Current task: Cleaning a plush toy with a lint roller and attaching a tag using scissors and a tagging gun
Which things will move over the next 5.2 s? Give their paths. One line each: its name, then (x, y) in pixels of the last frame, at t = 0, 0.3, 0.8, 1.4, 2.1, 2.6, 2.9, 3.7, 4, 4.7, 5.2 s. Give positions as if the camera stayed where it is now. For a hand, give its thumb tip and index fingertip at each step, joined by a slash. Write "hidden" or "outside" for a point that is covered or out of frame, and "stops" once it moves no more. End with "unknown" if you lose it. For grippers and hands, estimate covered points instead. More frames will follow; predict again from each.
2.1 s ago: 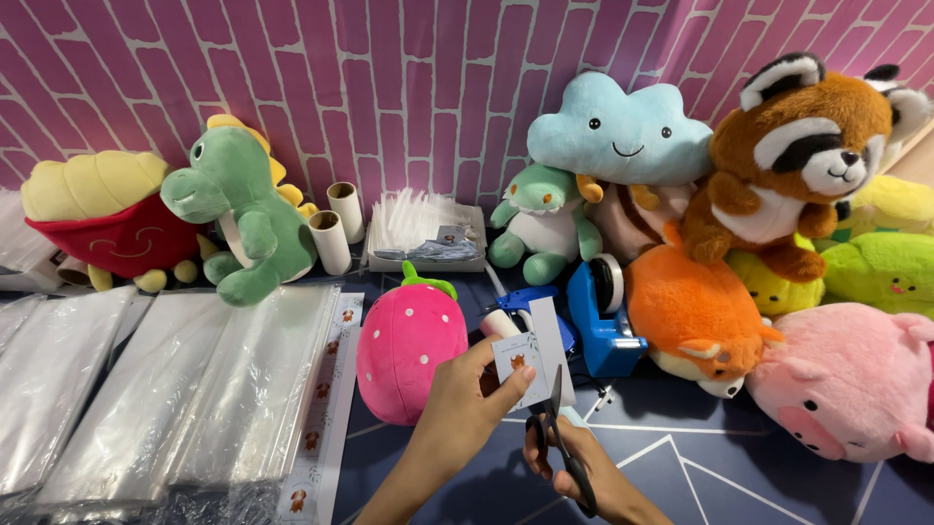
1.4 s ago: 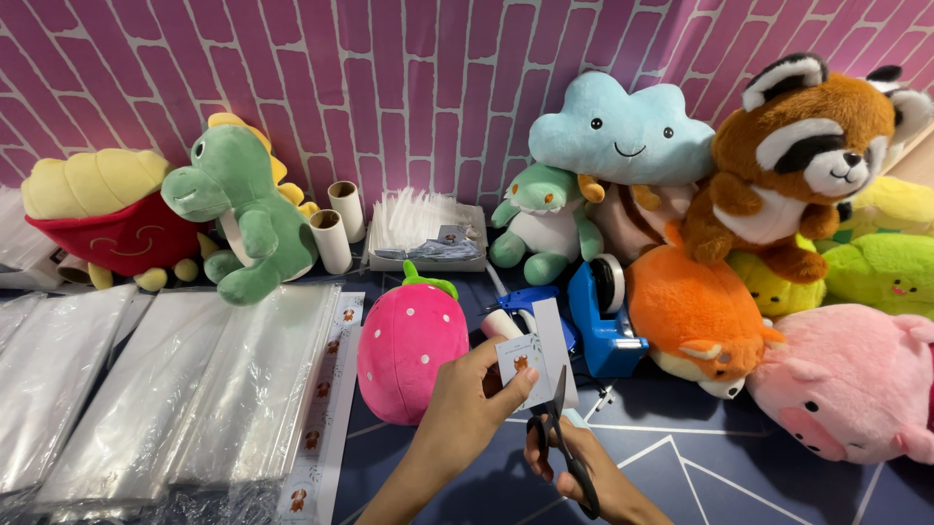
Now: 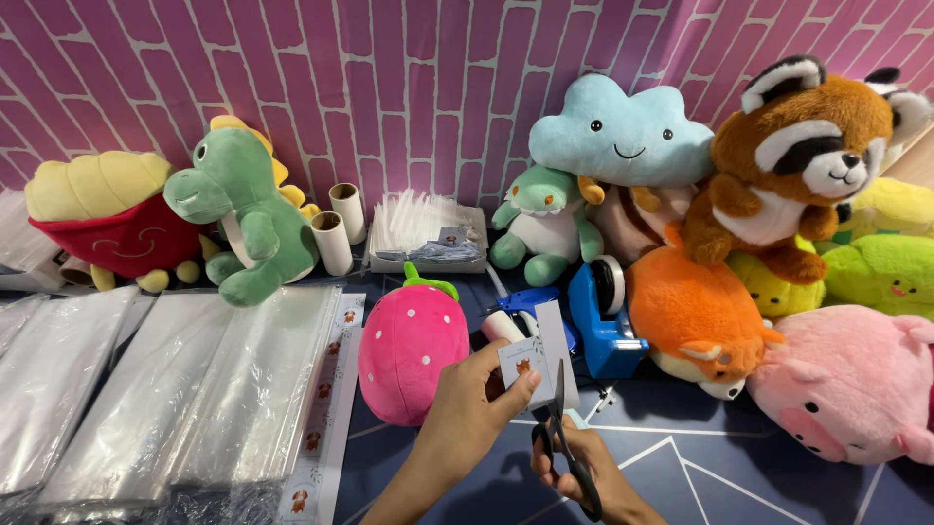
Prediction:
right hand: (563, 480)/(549, 479) (556, 476)/(549, 481) (555, 475)/(550, 481) (548, 474)/(552, 484) (538, 467)/(555, 489) (544, 472)/(556, 486) (537, 466)/(558, 489) stops

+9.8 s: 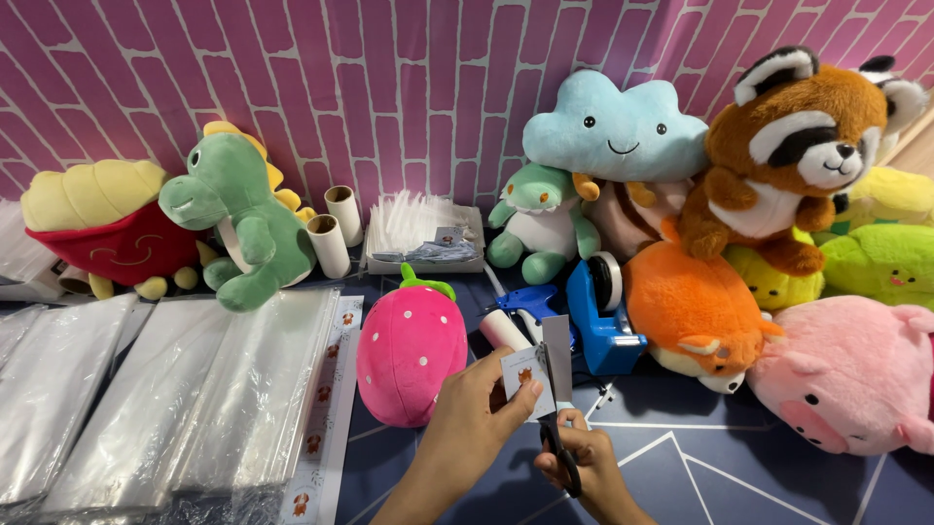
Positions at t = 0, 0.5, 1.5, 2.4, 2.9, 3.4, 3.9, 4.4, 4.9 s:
black-handled scissors: (555, 419) (558, 417) (578, 427) (529, 439) (555, 436) (632, 412) (630, 420) stops
small printed paper tag: (528, 382) (533, 384) (557, 406) (489, 351) (483, 369) (492, 479) (490, 447) (495, 435) (499, 457)
white L-shaped paper strip: (559, 353) (568, 356) (583, 340) (516, 429) stops
left hand: (537, 384)/(523, 397) (541, 385)/(523, 400) (567, 408)/(546, 419) (503, 363)/(488, 340) (480, 368)/(475, 360) (489, 481)/(475, 482) (480, 444)/(478, 443) (482, 450)/(470, 436) (495, 474)/(497, 434)
right hand: (534, 458)/(556, 475) (538, 455)/(556, 475) (548, 441)/(553, 450) (520, 464)/(552, 481) (575, 463)/(552, 475) (653, 450)/(661, 454) (653, 445)/(662, 441) (549, 453)/(543, 436) (509, 450)/(505, 450)

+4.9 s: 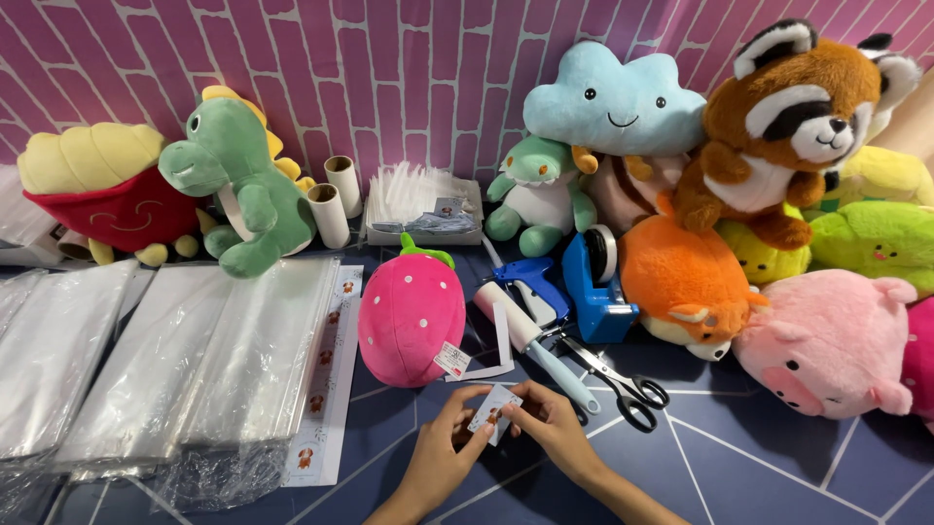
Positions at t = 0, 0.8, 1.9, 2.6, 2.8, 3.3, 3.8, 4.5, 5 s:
small printed paper tag: (495, 413) (477, 404) (480, 400) (468, 411) (460, 408) (460, 409) (460, 411) (467, 409) (468, 409)
blue and white tagging gun: (534, 284) (535, 279) (601, 291) (580, 413) (555, 436) stops
lint roller with light blue handle: (530, 343) (530, 343) (530, 343) (530, 343) (530, 343) (536, 350) (539, 334) (565, 286) (575, 245)
left hand: (491, 427)/(493, 392) (474, 404)/(471, 398) (475, 398)/(478, 382) (459, 412)/(459, 408) (451, 408)/(446, 406) (450, 409)/(447, 407) (451, 412)/(449, 407) (458, 410)/(456, 404) (459, 409)/(458, 405)
right hand: (504, 407)/(501, 407) (548, 296)/(554, 281) (595, 315)/(607, 297) (604, 434)/(593, 402) (576, 454)/(569, 428) (581, 420)/(573, 407) (579, 363)/(587, 345) (615, 282)/(617, 284) (592, 224)/(605, 222)

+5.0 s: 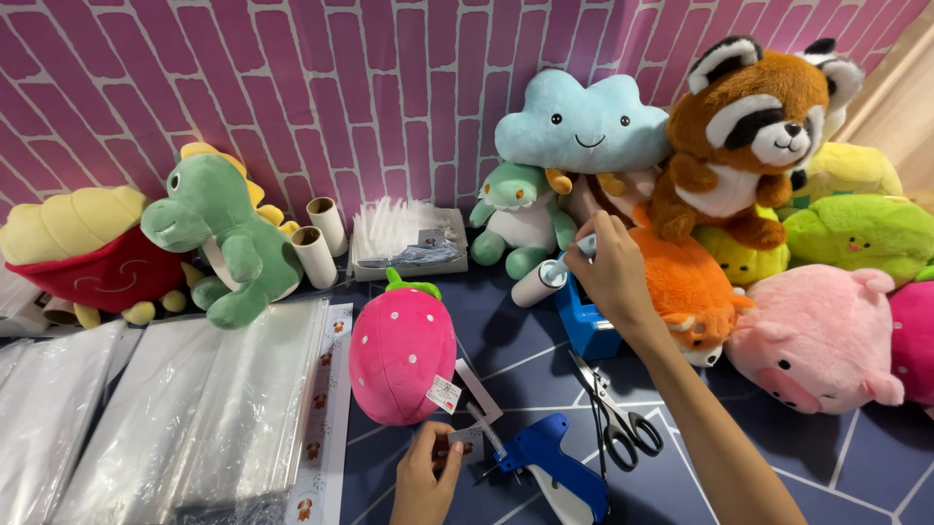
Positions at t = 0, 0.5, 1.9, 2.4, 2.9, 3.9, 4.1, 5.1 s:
black-handled scissors: (607, 407) (607, 407) (605, 400) (692, 407) (644, 387) (651, 396) stops
small printed paper tag: (466, 445) (464, 443) (465, 444) (466, 446) (465, 444) (466, 449) (466, 446) (498, 413)
blue and white tagging gun: (552, 459) (552, 459) (552, 459) (552, 459) (552, 459) (552, 450) (576, 414) (566, 449)
lint roller with light blue handle: (555, 271) (544, 255) stops
left hand: (457, 445)/(455, 441) (455, 444)/(455, 439) (458, 450)/(456, 440) (459, 451)/(457, 444) (459, 450)/(455, 442) (460, 454)/(456, 445) (460, 451)/(455, 445) (486, 409)/(489, 411)
right hand: (570, 249)/(582, 246) (542, 223)/(564, 233) (614, 414)/(616, 405) (699, 422)/(708, 429) (642, 389)/(660, 394) (537, 473)/(575, 447) (557, 434)/(570, 417) (542, 443)/(534, 427)

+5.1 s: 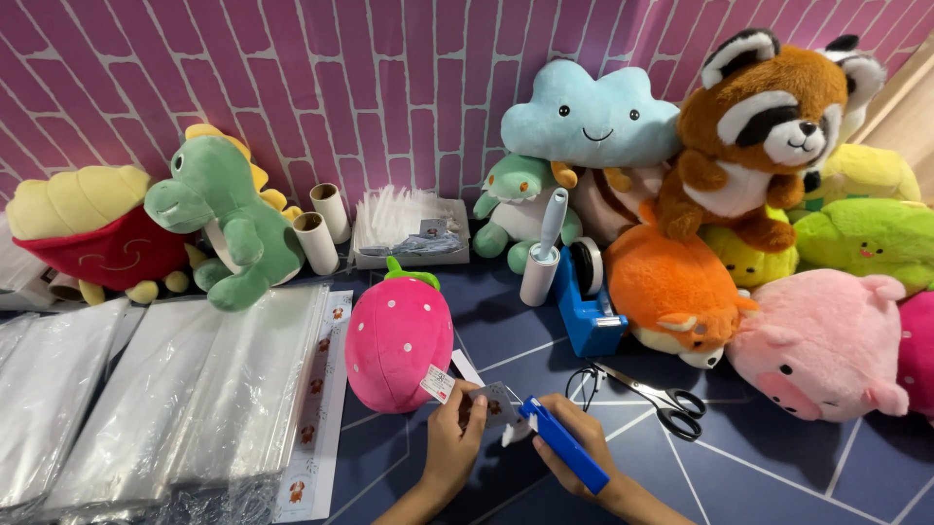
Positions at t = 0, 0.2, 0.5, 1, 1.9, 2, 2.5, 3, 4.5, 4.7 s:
small printed paper tag: (493, 404) (501, 375) (507, 359) (518, 368) (519, 369) (519, 368) (518, 368) (516, 367) (525, 372) (527, 363)
blue and white tagging gun: (559, 442) (544, 425) (542, 423) (546, 425) (546, 425) (546, 425) (550, 425) (554, 426) (564, 416) (567, 413)
left hand: (481, 399)/(483, 401) (495, 374)/(493, 374) (494, 357)/(496, 358) (505, 365)/(506, 366) (505, 364)/(509, 371) (504, 364)/(508, 369) (506, 365)/(509, 369) (496, 366)/(507, 364) (518, 367)/(525, 372) (519, 365)/(530, 366)
right hand: (535, 435)/(527, 419) (524, 414)/(526, 401) (521, 409)/(527, 395) (528, 412)/(526, 396) (526, 413)/(524, 395) (527, 414)/(524, 395) (528, 411)/(527, 399) (529, 411)/(527, 397) (541, 404)/(531, 393) (534, 397)/(532, 392)

